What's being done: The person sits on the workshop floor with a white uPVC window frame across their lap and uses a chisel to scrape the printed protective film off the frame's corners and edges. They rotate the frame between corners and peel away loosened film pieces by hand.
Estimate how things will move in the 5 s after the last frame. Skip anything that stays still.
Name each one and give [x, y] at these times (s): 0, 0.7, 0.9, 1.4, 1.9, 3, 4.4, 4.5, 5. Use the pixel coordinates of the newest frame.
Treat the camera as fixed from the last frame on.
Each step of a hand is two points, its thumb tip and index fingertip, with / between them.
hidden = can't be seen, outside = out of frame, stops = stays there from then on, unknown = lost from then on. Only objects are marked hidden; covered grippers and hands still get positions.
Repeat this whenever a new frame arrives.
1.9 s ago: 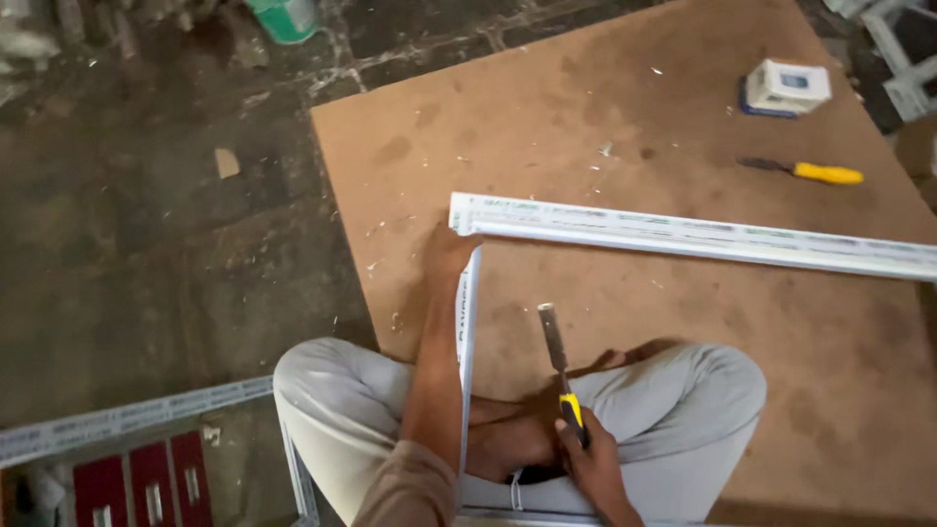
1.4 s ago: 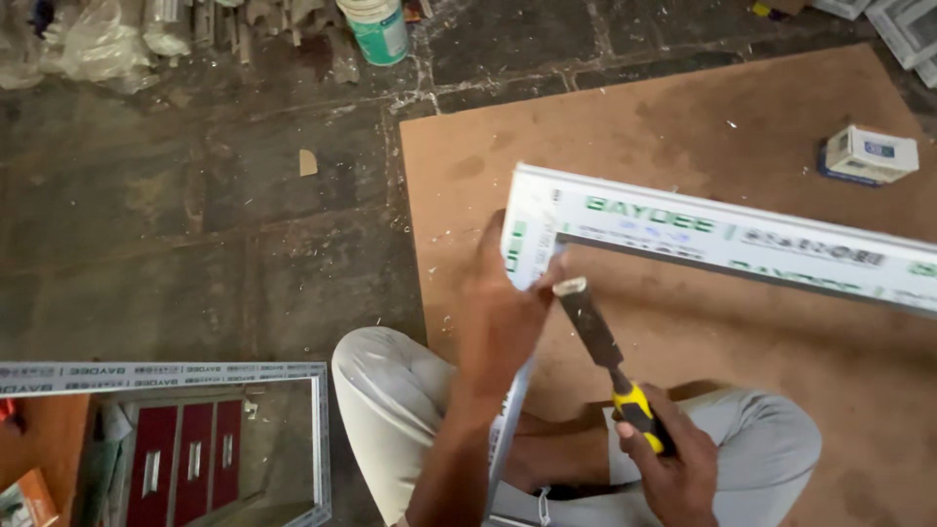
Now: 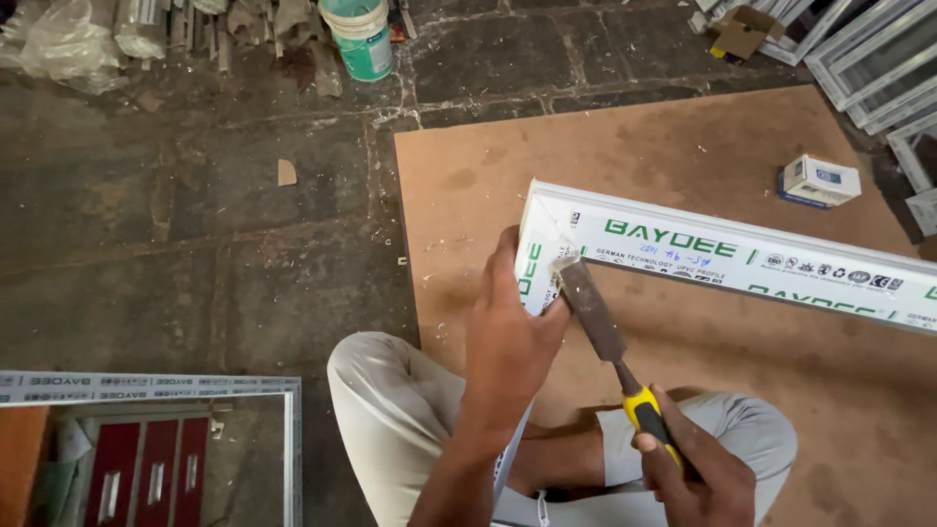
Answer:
white uPVC window frame: [725, 256] [732, 258] [719, 251] [666, 233] [703, 253] [712, 248] [737, 274] stops
chisel with yellow and black handle: [624, 375] [627, 363] [608, 349] [539, 329] [600, 384] [622, 377] [654, 386] [651, 387] [648, 378]
left hand: [570, 288]/[514, 225] [569, 297]/[519, 229] [552, 292]/[501, 232] [502, 276]/[456, 232] [536, 289]/[493, 228] [563, 295]/[501, 229] [568, 323]/[505, 250] stops
right hand: [643, 444]/[657, 395] [655, 436]/[666, 387] [634, 421]/[646, 372] [564, 384]/[569, 343] [615, 453]/[622, 409] [642, 449]/[661, 407] [667, 449]/[686, 419] [674, 459]/[691, 425] [665, 454]/[685, 422]

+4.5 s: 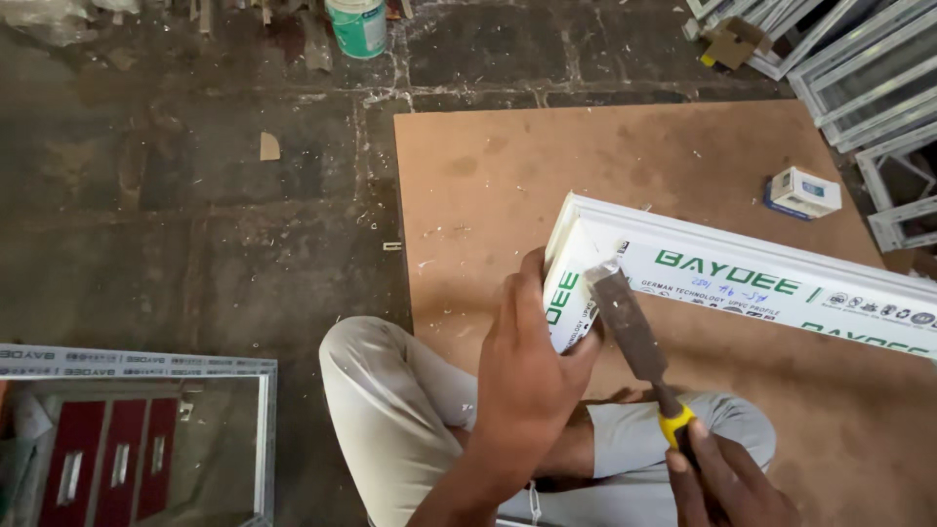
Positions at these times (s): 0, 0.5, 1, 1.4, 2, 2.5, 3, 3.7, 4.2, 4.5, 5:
white uPVC window frame: [754, 283] [757, 284] [756, 284] [762, 295] [751, 277] [747, 276] [739, 273] [728, 268] [736, 273] stops
chisel with yellow and black handle: [660, 388] [657, 379] [648, 372] [629, 301] [650, 367] [638, 364] [597, 354] [634, 378] [683, 366] [687, 359] [683, 348]
left hand: [595, 328]/[539, 251] [596, 327]/[545, 248] [595, 328]/[542, 252] [604, 333]/[553, 249] [593, 323]/[542, 247] [590, 318]/[533, 249] stops
right hand: [679, 458]/[698, 426] [671, 453]/[692, 423] [659, 443]/[677, 410] [644, 391]/[668, 356] [662, 446]/[681, 410] [652, 430]/[672, 397] [622, 428]/[645, 395] [651, 444]/[670, 412] [699, 439]/[722, 407] [701, 434]/[720, 397] [707, 428]/[729, 394]

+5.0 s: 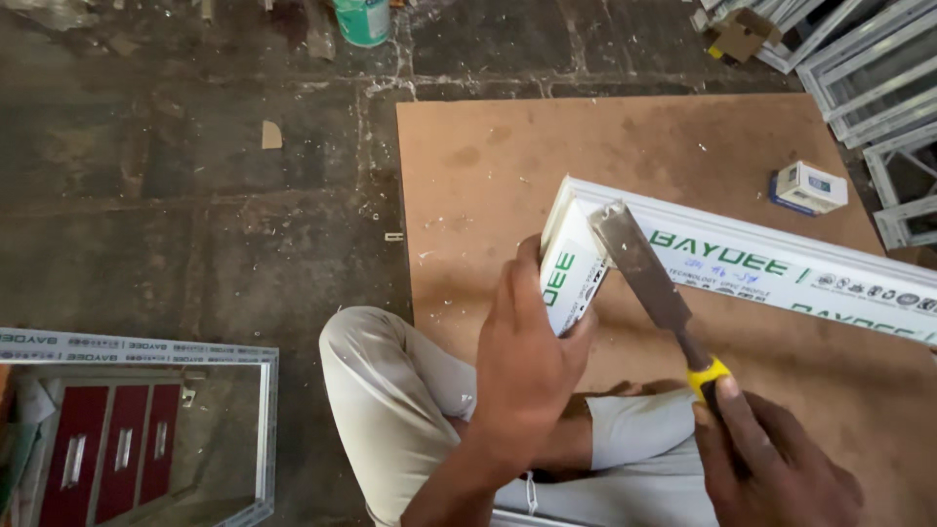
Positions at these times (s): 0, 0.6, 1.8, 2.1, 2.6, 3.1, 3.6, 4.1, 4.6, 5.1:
white uPVC window frame: [750, 261] [751, 261] [756, 251] [754, 249] [753, 254] [751, 259] [750, 254] [753, 257] [748, 263] [726, 261]
chisel with yellow and black handle: [685, 338] [681, 338] [666, 375] [663, 372] [658, 382] [647, 374] [656, 395] [659, 383] [641, 378] [605, 365]
left hand: [587, 305]/[531, 236] [586, 306]/[530, 236] [587, 299]/[534, 224] [583, 296]/[533, 222] [586, 299]/[534, 230] [594, 304]/[536, 234] [588, 305]/[533, 231] [584, 302]/[532, 230] [589, 304]/[527, 242] [561, 311]/[507, 247]
right hand: [707, 419]/[731, 385] [693, 402]/[715, 373] [688, 437]/[710, 404] [684, 439]/[706, 404] [685, 453]/[703, 413] [677, 448]/[696, 411] [683, 456]/[701, 422] [683, 450]/[704, 412] [671, 455]/[690, 412] [632, 434]/[651, 392]

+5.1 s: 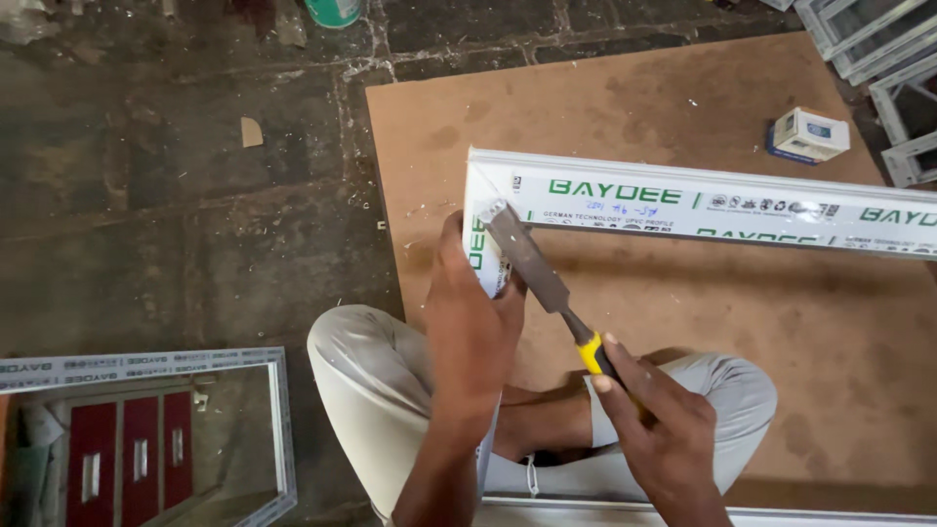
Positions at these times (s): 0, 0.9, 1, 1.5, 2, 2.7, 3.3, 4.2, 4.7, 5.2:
white uPVC window frame: [674, 203] [676, 213] [678, 212] [686, 209] [688, 211] [693, 209] [696, 210] [691, 216] [689, 210] [688, 207]
chisel with yellow and black handle: [571, 319] [664, 348] [661, 333] [658, 315] [658, 312] [622, 324] [605, 321] [586, 320] [585, 308] [586, 310]
left hand: [520, 269]/[460, 211] [534, 269]/[473, 212] stops
right hand: [601, 382]/[615, 341] [685, 415]/[695, 389] [685, 401]/[687, 382] [678, 380]/[696, 349] [677, 383]/[694, 347] [651, 393]/[663, 360] [625, 383]/[644, 353] [606, 376]/[626, 344] [609, 373]/[631, 342] [603, 369]/[624, 336]

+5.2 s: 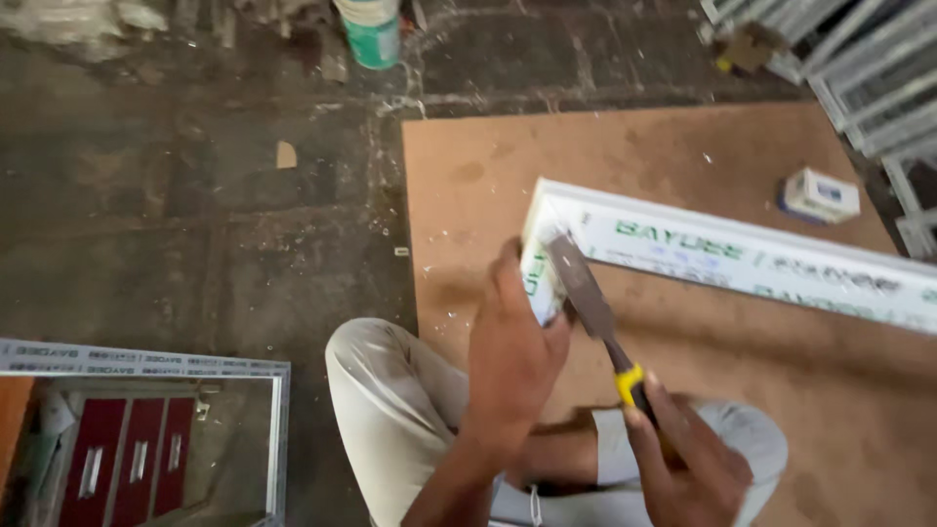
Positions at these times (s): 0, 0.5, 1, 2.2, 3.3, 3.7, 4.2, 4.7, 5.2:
chisel with yellow and black handle: [615, 350] [615, 353] [577, 311] [671, 358] [661, 361] [654, 372] [644, 381] [644, 385] [616, 378]
left hand: [568, 305]/[515, 238] [568, 307]/[515, 241] [566, 313]/[511, 246] [574, 302]/[523, 238] [572, 302]/[522, 239] [573, 299]/[519, 240] [574, 297]/[520, 239] [541, 283]/[527, 238] [574, 308]/[571, 290]
right hand: [631, 413]/[654, 379] [629, 412]/[652, 377] [606, 383]/[630, 341] [681, 423]/[717, 391] [669, 420]/[703, 392] [656, 418]/[690, 400] [647, 422]/[682, 407] [647, 426]/[679, 409] [620, 416]/[651, 398]

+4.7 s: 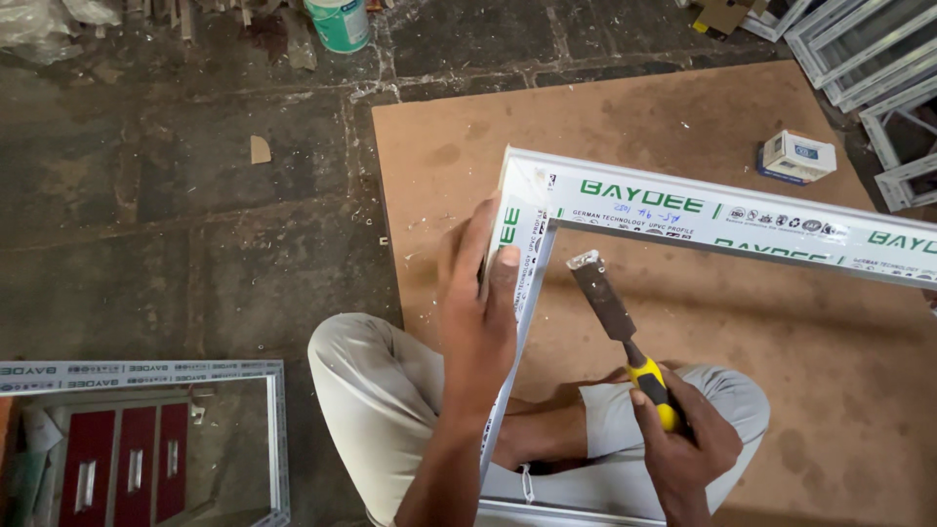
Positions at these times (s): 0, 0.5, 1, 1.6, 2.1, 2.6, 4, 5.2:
white uPVC window frame: [706, 218] [712, 215] [716, 211] [718, 233] [751, 297] [721, 297] [536, 269] [536, 269]
chisel with yellow and black handle: [631, 348] [603, 344] [596, 366] [569, 333] [603, 323] [632, 326] [592, 371] [606, 339]
left hand: [514, 250]/[498, 204] [550, 273]/[546, 255] [533, 263]/[531, 258] [524, 219]/[507, 196] [585, 219]/[574, 205] [481, 466]/[482, 426] [483, 341]/[470, 327] [493, 357]/[481, 341]
right hand: [635, 389]/[666, 369] [609, 381]/[639, 360] [617, 392]/[642, 372] [580, 370]/[594, 361] [607, 361]/[602, 369] [634, 362]/[624, 368] [628, 381]/[620, 361] [655, 325]/[648, 315]

